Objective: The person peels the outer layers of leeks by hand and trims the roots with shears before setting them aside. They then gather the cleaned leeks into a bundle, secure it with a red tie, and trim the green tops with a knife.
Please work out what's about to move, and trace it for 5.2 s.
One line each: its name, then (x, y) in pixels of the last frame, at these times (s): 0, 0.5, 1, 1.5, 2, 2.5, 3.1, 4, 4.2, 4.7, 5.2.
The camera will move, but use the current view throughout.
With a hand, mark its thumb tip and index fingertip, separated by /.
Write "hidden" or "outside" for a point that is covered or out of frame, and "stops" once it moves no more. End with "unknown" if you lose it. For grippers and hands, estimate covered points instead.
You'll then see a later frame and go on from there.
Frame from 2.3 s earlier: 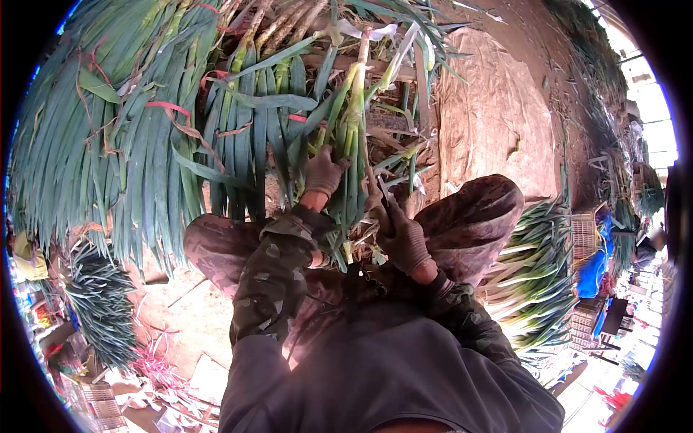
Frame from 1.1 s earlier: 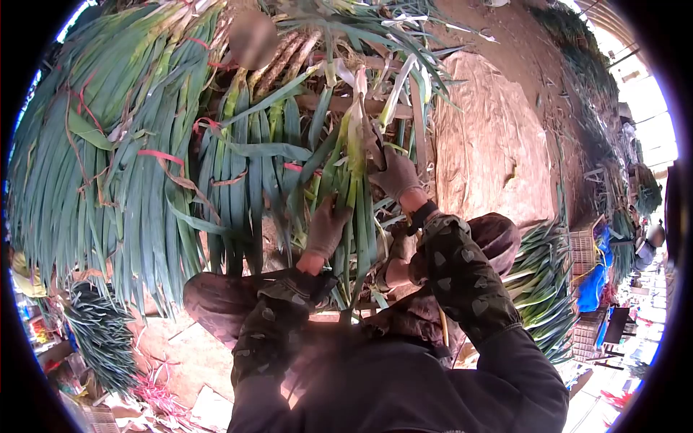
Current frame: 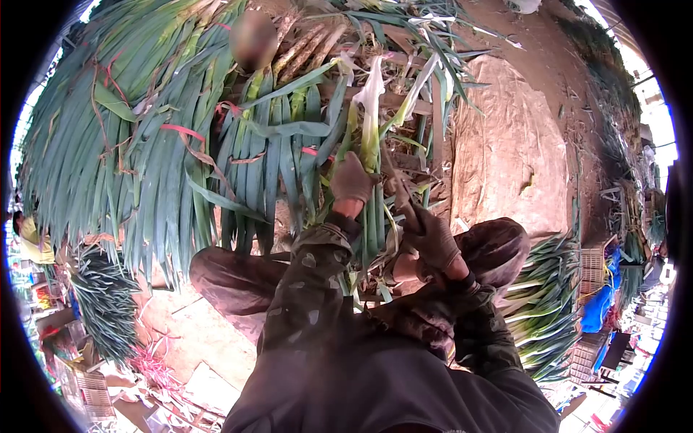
long-nozzle air gun peeling tool: (402, 198) (419, 225) (428, 232) (418, 235) (418, 245) (417, 230) (411, 236) (409, 208) (403, 171) (352, 155) (356, 159)
leek: (370, 146) (387, 166) (402, 174) (400, 178) (398, 180) (398, 188) (393, 192) (395, 203) (396, 193) (408, 178) (408, 178)
leek: hidden hidden hidden hidden hidden hidden hidden hidden (308, 101) (308, 101) (304, 80)
left hand: (377, 176)/(353, 161) (395, 190)/(373, 177) (400, 192)/(399, 186) (393, 191)/(394, 190) (386, 187)/(382, 185) (384, 192)/(378, 191) (379, 200)/(371, 198) (378, 207)/(375, 205) (386, 208)/(382, 205) (323, 147)/(320, 148) (303, 96)/(298, 86)
right hand: (408, 236)/(410, 206) (420, 264)/(426, 237) (428, 274)/(433, 244) (422, 268)/(429, 240) (426, 282)/(433, 253) (425, 262)/(426, 238) (422, 270)/(424, 249) (416, 244)/(421, 219) (407, 212)/(409, 184) (370, 202)/(370, 171) (364, 200)/(365, 174)

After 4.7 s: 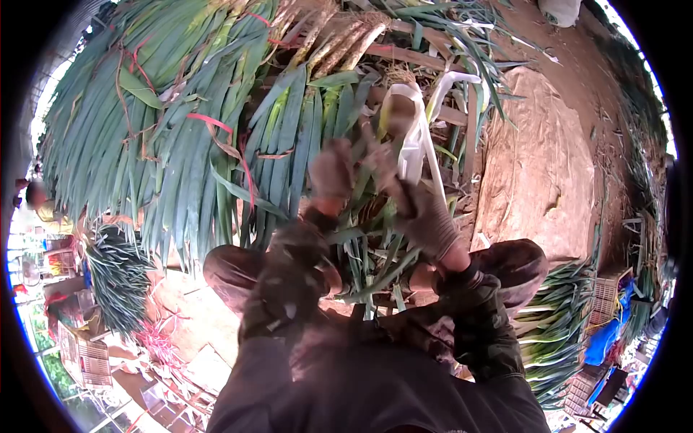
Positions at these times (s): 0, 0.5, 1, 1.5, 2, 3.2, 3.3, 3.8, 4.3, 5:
long-nozzle air gun peeling tool: (382, 165) (385, 167) (392, 203) (381, 234) (374, 202) (373, 156) (378, 188) (400, 240) (406, 247) (401, 150)
leek: (331, 100) (339, 79) (361, 144) (357, 159) (353, 162) (346, 161) (345, 164) (368, 172) (380, 178) (375, 176)
left hand: (353, 151)/(350, 152) (336, 95)/(332, 84) (372, 169)/(349, 155) (362, 189)/(349, 175) (359, 182)/(358, 165) (357, 179)/(356, 167) (357, 180)/(358, 167) (375, 191)/(374, 178) (389, 196)/(378, 182) (382, 192)/(379, 177)
right hand: (396, 215)/(399, 183) (389, 211)/(393, 184) (397, 244)/(407, 207) (390, 266)/(397, 233) (384, 233)/(393, 198) (377, 193)/(384, 158) (384, 234)/(390, 199) (407, 276)/(417, 244) (409, 280)/(419, 251) (397, 182)/(410, 164)

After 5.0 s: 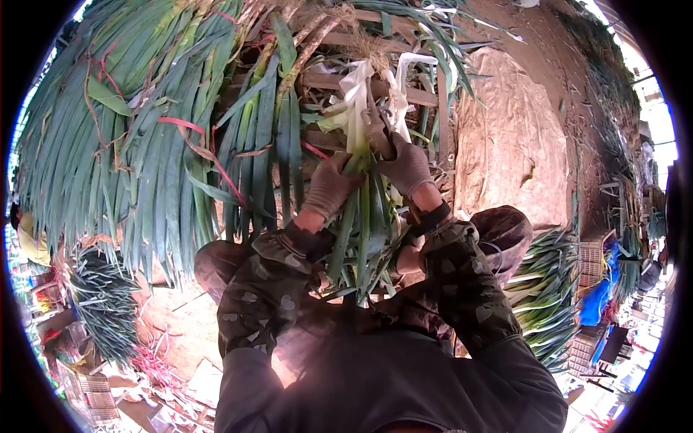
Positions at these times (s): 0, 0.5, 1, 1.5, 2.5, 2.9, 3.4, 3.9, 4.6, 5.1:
long-nozzle air gun peeling tool: (378, 133) (419, 191) (361, 184) (405, 161) (418, 184) (374, 246) (368, 217) (360, 157) (360, 99) (377, 186)
leek: (361, 157) (376, 149) (394, 204) stops
leek: (287, 84) (287, 84) (287, 84) (285, 84) (342, 163) (347, 170) (345, 176) (344, 172) (341, 173) (348, 178)
left hand: (364, 175)/(359, 162) (376, 177)/(373, 156) (307, 122)/(312, 118) (283, 91)/(278, 86) (348, 184)/(328, 169) (358, 196)/(347, 186) (358, 195)/(339, 186) (360, 198)/(343, 183) (357, 199)/(338, 185) (362, 199)/(340, 180)
right hand: (377, 164)/(388, 146) (420, 232)/(429, 198) (377, 222)/(372, 187) (409, 212)/(415, 176) (415, 226)/(421, 187) (384, 276)/(394, 246) (376, 252)/(383, 229) (364, 188)/(374, 168) (357, 108)/(368, 108) (385, 223)/(394, 208)

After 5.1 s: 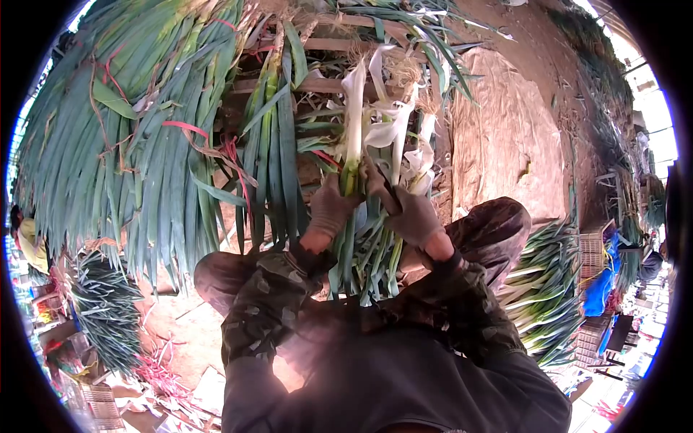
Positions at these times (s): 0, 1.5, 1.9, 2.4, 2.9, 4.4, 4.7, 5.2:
long-nozzle air gun peeling tool: (378, 182) (344, 179) (356, 177) (367, 237) (358, 228) (314, 95) (331, 116) (356, 190)
leek: (351, 173) (400, 196) stops
leek: (272, 78) (270, 85) (293, 101) (323, 164) (324, 167) (324, 164) (316, 161) (323, 160)
left hand: (364, 195)/(343, 178) (276, 110)/(266, 99) (296, 127)/(278, 113) (322, 191)/(318, 184) (314, 188)/(314, 185) (312, 187)/(310, 189) (304, 180)/(293, 168) (336, 175)/(314, 167)
right hand: (388, 217)/(395, 203) (364, 221)/(359, 184) (369, 219)/(368, 181) (384, 268)/(384, 234) (376, 257)/(376, 227) (321, 115)/(328, 98) (340, 146)/(344, 132) (373, 230)/(373, 200)

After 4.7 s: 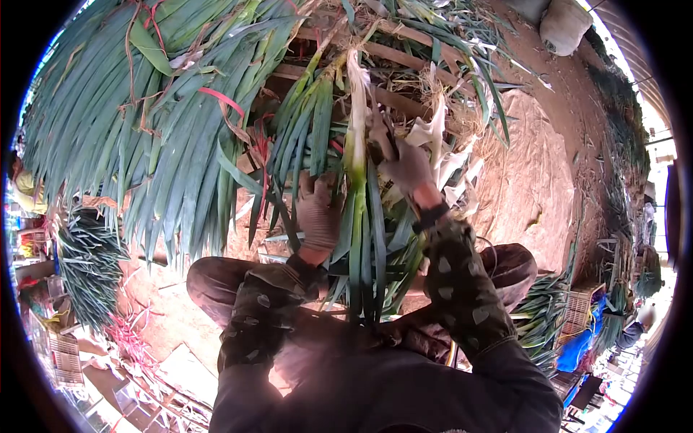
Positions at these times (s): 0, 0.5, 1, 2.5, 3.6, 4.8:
long-nozzle air gun peeling tool: (380, 130) (390, 212) (415, 229) (378, 247) (367, 169) (374, 163)
leek: (357, 173) (385, 194) (449, 242) (377, 179) stops
leek: (324, 87) (324, 87) (324, 87) (353, 174) (345, 159) (346, 159)
left hand: (339, 189)/(331, 174) (368, 190)/(347, 175) (397, 219)/(382, 199) (363, 205)/(336, 184) (361, 203)/(336, 163) (354, 197)/(336, 162)
right hand: (382, 162)/(388, 149) (398, 256)/(404, 226) (418, 271)/(424, 244) (388, 287)/(399, 253) (376, 205)/(386, 179) (384, 200)/(389, 180)

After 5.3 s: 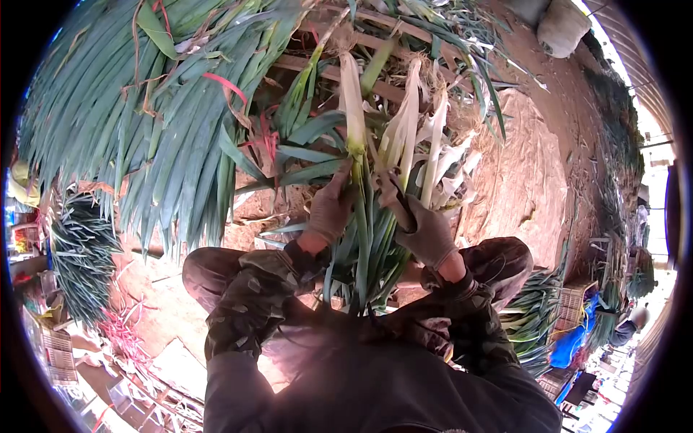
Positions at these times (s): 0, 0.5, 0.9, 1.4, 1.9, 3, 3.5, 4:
long-nozzle air gun peeling tool: (390, 195) (381, 187) (367, 145) (369, 113) (384, 202) (376, 171) (390, 168) (373, 194)
leek: (357, 157) (346, 166) (336, 164) (335, 159) (334, 164) (341, 156) (374, 169) (374, 169)
thin leek: (304, 78) (304, 78) (304, 78) (304, 78) (304, 78) (304, 78) (308, 80) (340, 119)
left hand: (355, 191)/(347, 157) (335, 183)/(337, 174) (327, 185)/(334, 189) (337, 173)/(324, 162) (344, 176)/(322, 155) (353, 169)/(333, 159) (307, 92)/(300, 89) (341, 160)/(327, 144)
right hand: (400, 230)/(406, 210) (393, 224)/(395, 202) (376, 174)/(383, 157) (373, 144)/(380, 131) (395, 242)/(397, 216) (384, 209)/(388, 185) (395, 209)/(397, 178) (384, 233)/(388, 194)

